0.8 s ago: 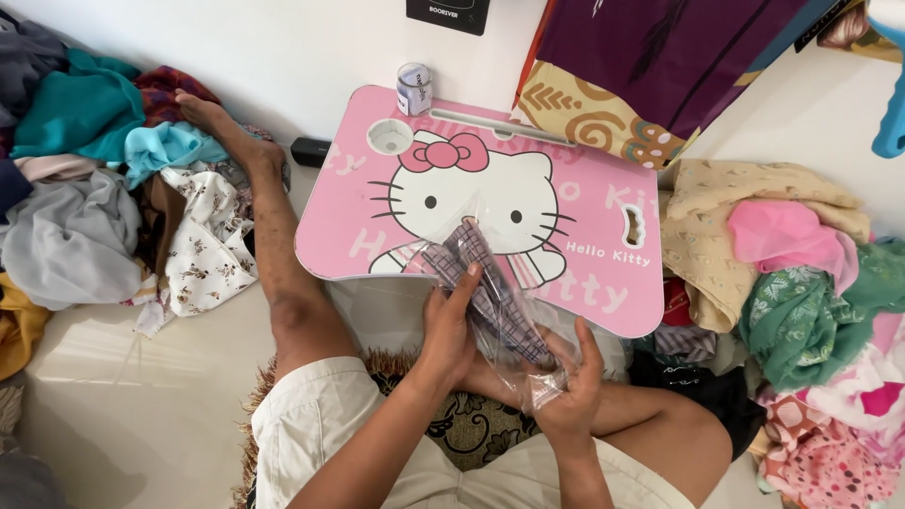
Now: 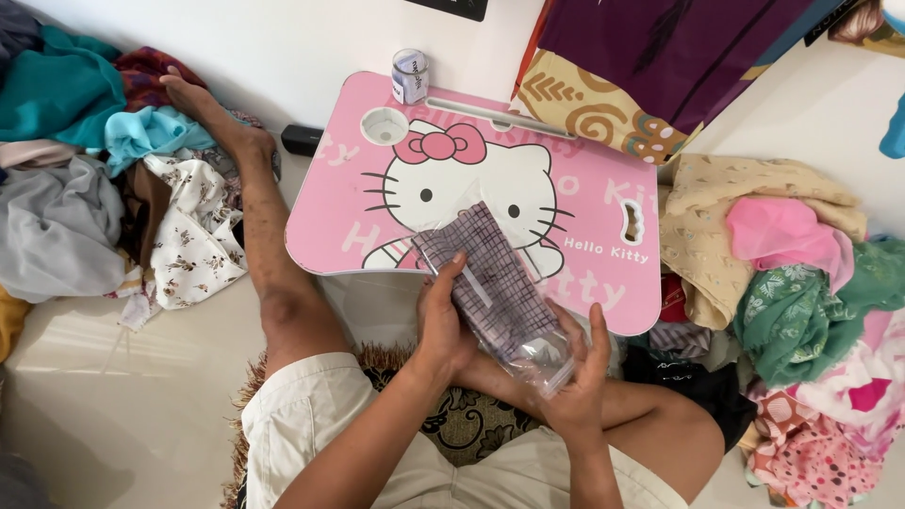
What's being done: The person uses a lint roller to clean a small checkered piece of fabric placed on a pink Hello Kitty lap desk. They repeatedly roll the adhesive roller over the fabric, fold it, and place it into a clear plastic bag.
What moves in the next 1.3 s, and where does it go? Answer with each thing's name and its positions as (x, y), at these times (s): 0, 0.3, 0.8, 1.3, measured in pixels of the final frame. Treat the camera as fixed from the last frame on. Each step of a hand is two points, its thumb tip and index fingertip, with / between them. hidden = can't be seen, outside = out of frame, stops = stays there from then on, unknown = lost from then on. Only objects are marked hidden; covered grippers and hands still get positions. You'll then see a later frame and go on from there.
clear plastic bag with checkered fabric: (498, 294) (503, 298) (496, 294) (495, 275)
left hand: (462, 257)/(481, 256) (468, 263)/(478, 268) (467, 249)/(476, 250) (457, 221)/(476, 222)
right hand: (524, 363)/(597, 308) (543, 341)/(612, 304) (528, 356)/(593, 319) (534, 361)/(536, 341)

